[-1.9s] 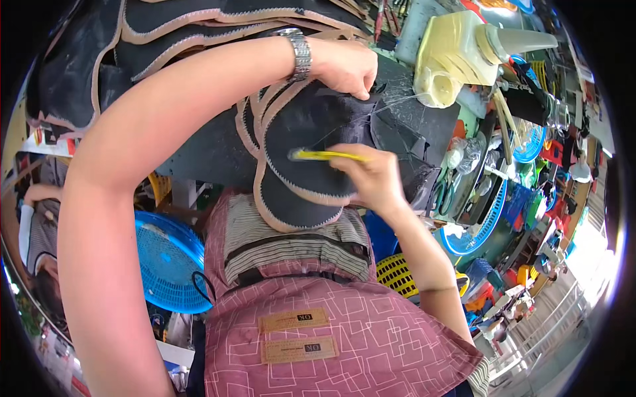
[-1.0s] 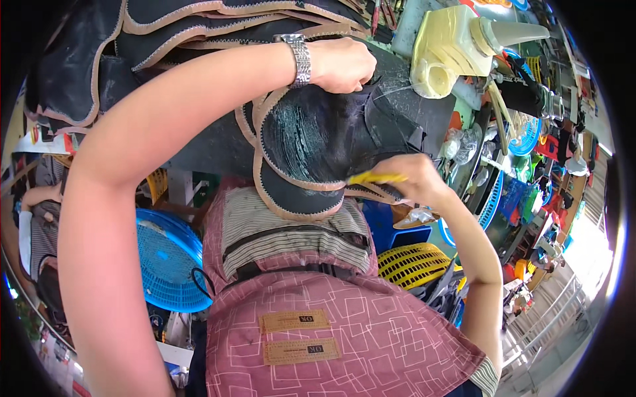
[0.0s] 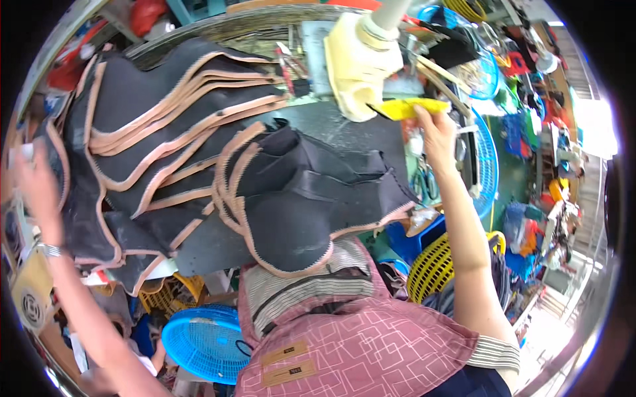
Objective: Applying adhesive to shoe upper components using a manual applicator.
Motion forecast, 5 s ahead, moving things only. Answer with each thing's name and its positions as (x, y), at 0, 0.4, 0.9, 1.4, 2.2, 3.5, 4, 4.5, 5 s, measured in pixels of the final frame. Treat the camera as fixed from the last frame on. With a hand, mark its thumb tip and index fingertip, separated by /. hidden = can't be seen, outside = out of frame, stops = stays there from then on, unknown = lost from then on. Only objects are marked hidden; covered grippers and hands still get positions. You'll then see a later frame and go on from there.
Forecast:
yellow glue brush: (407, 108) (380, 117) (383, 162) (392, 166) (325, 191) (413, 101) (394, 90) (275, 199) (307, 189)
black shoe upper with tan trim: (313, 213) (313, 213) (313, 213) (313, 213) (316, 201) (317, 209) (317, 205) (299, 202) (308, 197)
left hand: (37, 146)/(26, 137) (337, 214)/(355, 180) (329, 211)/(340, 178) (326, 210)/(341, 179) (283, 165)/(279, 163) (275, 233)/(274, 227) (271, 208)/(270, 187) (267, 162)/(269, 159) (265, 162)/(266, 160)
right hand: (412, 111)/(409, 109) (395, 109)/(388, 113) (369, 160)/(384, 156) (403, 162)/(400, 166) (334, 197)/(331, 189) (427, 104)/(421, 98) (400, 91)/(398, 90) (290, 203)/(278, 196) (319, 192)/(306, 186)

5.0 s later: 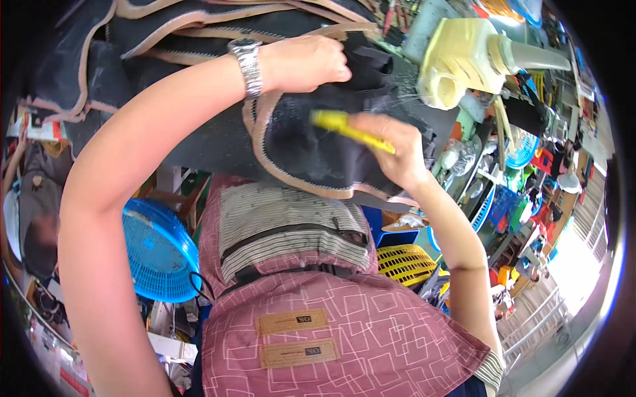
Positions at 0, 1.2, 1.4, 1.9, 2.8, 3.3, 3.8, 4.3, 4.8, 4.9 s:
yellow glue brush: (351, 131) (379, 159) (352, 173) (313, 166) (480, 128) (437, 123) (436, 162) (415, 197) (468, 107) (457, 119)
black shoe upper with tan trim: (338, 139) (350, 128) (342, 125) (377, 114) (75, 24) stops
black shoe upper with tan trim: hidden hidden hidden hidden (346, 130) (346, 130) (346, 130) (346, 130) (360, 134) (351, 125)
left hand: (320, 75)/(325, 74) (345, 65)/(351, 62) (357, 72)/(363, 60) (372, 81)/(371, 69) unknown
right hand: (361, 142)/(354, 127) (384, 173)/(383, 164) (357, 174)/(350, 160) (344, 188)/(326, 169) (485, 139)/(484, 130) (460, 131)/(452, 126) (429, 160)/(433, 166) (427, 187)/(423, 192) (471, 111)/(467, 107) (468, 118)/(462, 117)

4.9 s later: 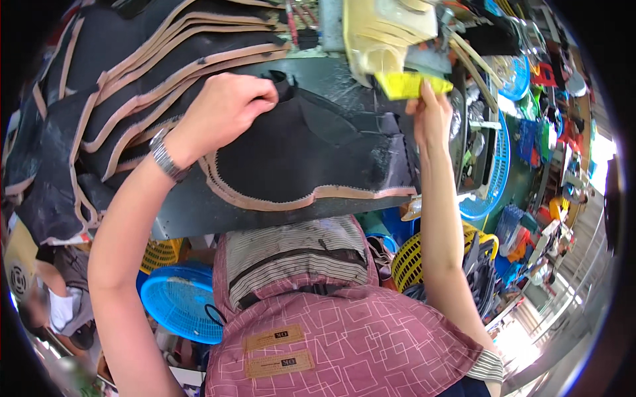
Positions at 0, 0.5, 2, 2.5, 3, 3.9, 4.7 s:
yellow glue brush: (410, 86) (259, 151) (262, 152) (346, 156) (323, 195) (384, 162) (425, 81)
black shoe upper with tan trim: (303, 149) (296, 151) (303, 154) (306, 153) (301, 161) (75, 90) (56, 167)
left hand: (265, 104)/(266, 99) (271, 95)/(270, 92) (269, 108)/(269, 101) (265, 109)/(263, 103) (261, 119)/(259, 118) unknown
right hand: (420, 80)/(415, 82) (272, 161)/(263, 145) (278, 167)/(270, 162) (357, 164)/(349, 155) (342, 206)/(333, 195) (394, 169)/(389, 164) (434, 85)/(430, 79)

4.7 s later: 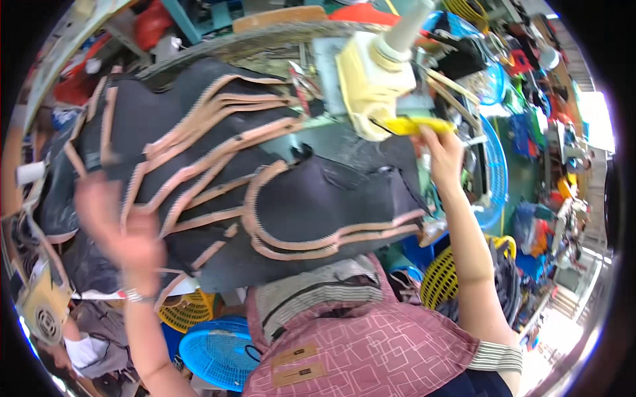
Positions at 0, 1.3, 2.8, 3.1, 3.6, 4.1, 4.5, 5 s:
yellow glue brush: (412, 126) (405, 220) (431, 110) (343, 179) (352, 233) (404, 151) (399, 136) (295, 217)
left hand: (146, 221)/(122, 200) (358, 199)/(362, 187) (246, 237)/(252, 205) (296, 171)/(293, 161) (290, 170)/(288, 163) (293, 180)/(295, 175) (286, 177)/(284, 173) (285, 172)/(285, 178)
right hand: (419, 128)/(416, 123) (397, 212)/(409, 210) (439, 120)/(435, 118) (352, 165)/(351, 165) (351, 217)/(362, 218) (406, 156)/(402, 156) (408, 129)/(402, 133) (307, 224)/(300, 212)

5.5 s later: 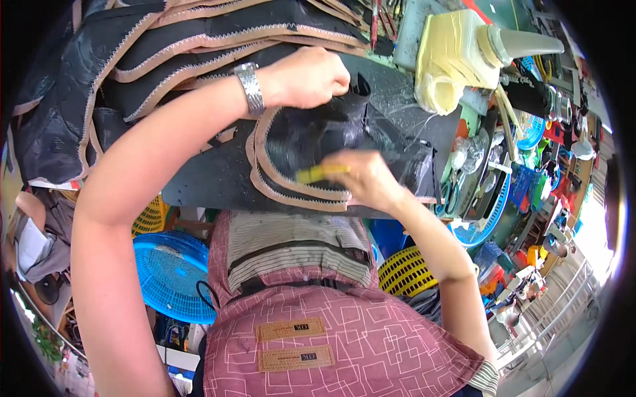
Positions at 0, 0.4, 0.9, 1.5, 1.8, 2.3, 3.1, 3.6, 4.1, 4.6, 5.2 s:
yellow glue brush: (323, 174) (353, 187) (424, 185) (445, 119) (434, 174) (419, 213) (462, 117) (362, 170) (345, 183) (444, 156) (428, 138)
black shoe upper with tan trim: (343, 144) (343, 143) (163, 117) (106, 94) stops
black shoe upper with tan trim: hidden hidden (345, 159) (345, 159) (345, 159) (345, 159) (371, 171) (351, 170) (351, 169) (366, 156) (366, 156)
left hand: (338, 91)/(332, 87) (339, 95)/(335, 92) (50, 193)/(49, 179) (364, 205)/(391, 189) (361, 196)/(382, 169) (360, 194)/(382, 167) (347, 133)/(350, 117) (336, 124)/(350, 119) (329, 130)/(333, 126) (384, 209)/(404, 182) (355, 240)/(359, 233)
right hand: (339, 163)/(332, 154) (354, 188)/(347, 175) (436, 188)/(427, 181) (462, 120)/(453, 117) (430, 165)/(434, 168) (421, 194)/(429, 198) (471, 117)/(463, 114) (363, 177)/(367, 166) (354, 182)/(355, 171) (455, 168)/(448, 161) (442, 147)/(436, 143)

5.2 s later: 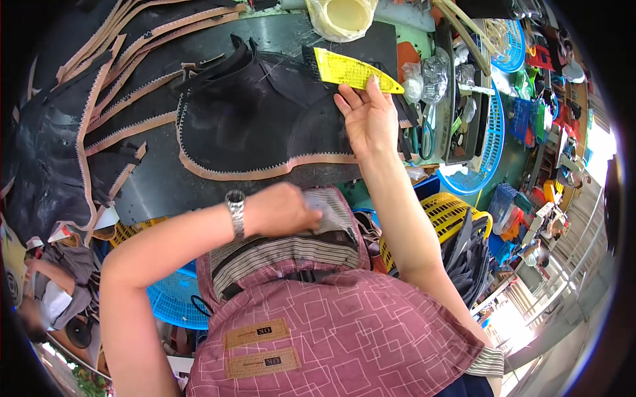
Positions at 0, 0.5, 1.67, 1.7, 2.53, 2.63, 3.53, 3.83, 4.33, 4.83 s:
yellow glue brush: (353, 72) (403, 20) (290, 99) (259, 130) (295, 145) (326, 89) (402, 124) (447, 94) (400, 20) (384, 69)
black shoe upper with tan trim: (273, 119) (273, 119) (271, 118) (269, 117) (283, 118) (287, 115) (290, 116) (95, 93) (46, 92) (46, 92)
left hand: (304, 216)/(307, 207) (309, 176)/(326, 148) (212, 84)/(217, 74) (212, 83)/(218, 74) (212, 77)/(219, 70) (210, 78)/(218, 73) (218, 103)/(221, 95) unknown
right hand: (375, 77)/(367, 75) (426, 21)/(412, 22) (309, 77)/(300, 77) (279, 112)/(269, 108) (309, 141)/(301, 137) (340, 102)/(334, 93) (413, 126)/(405, 122) (455, 101)/(448, 100) (412, 17)/(406, 13) (376, 62)/(387, 71)

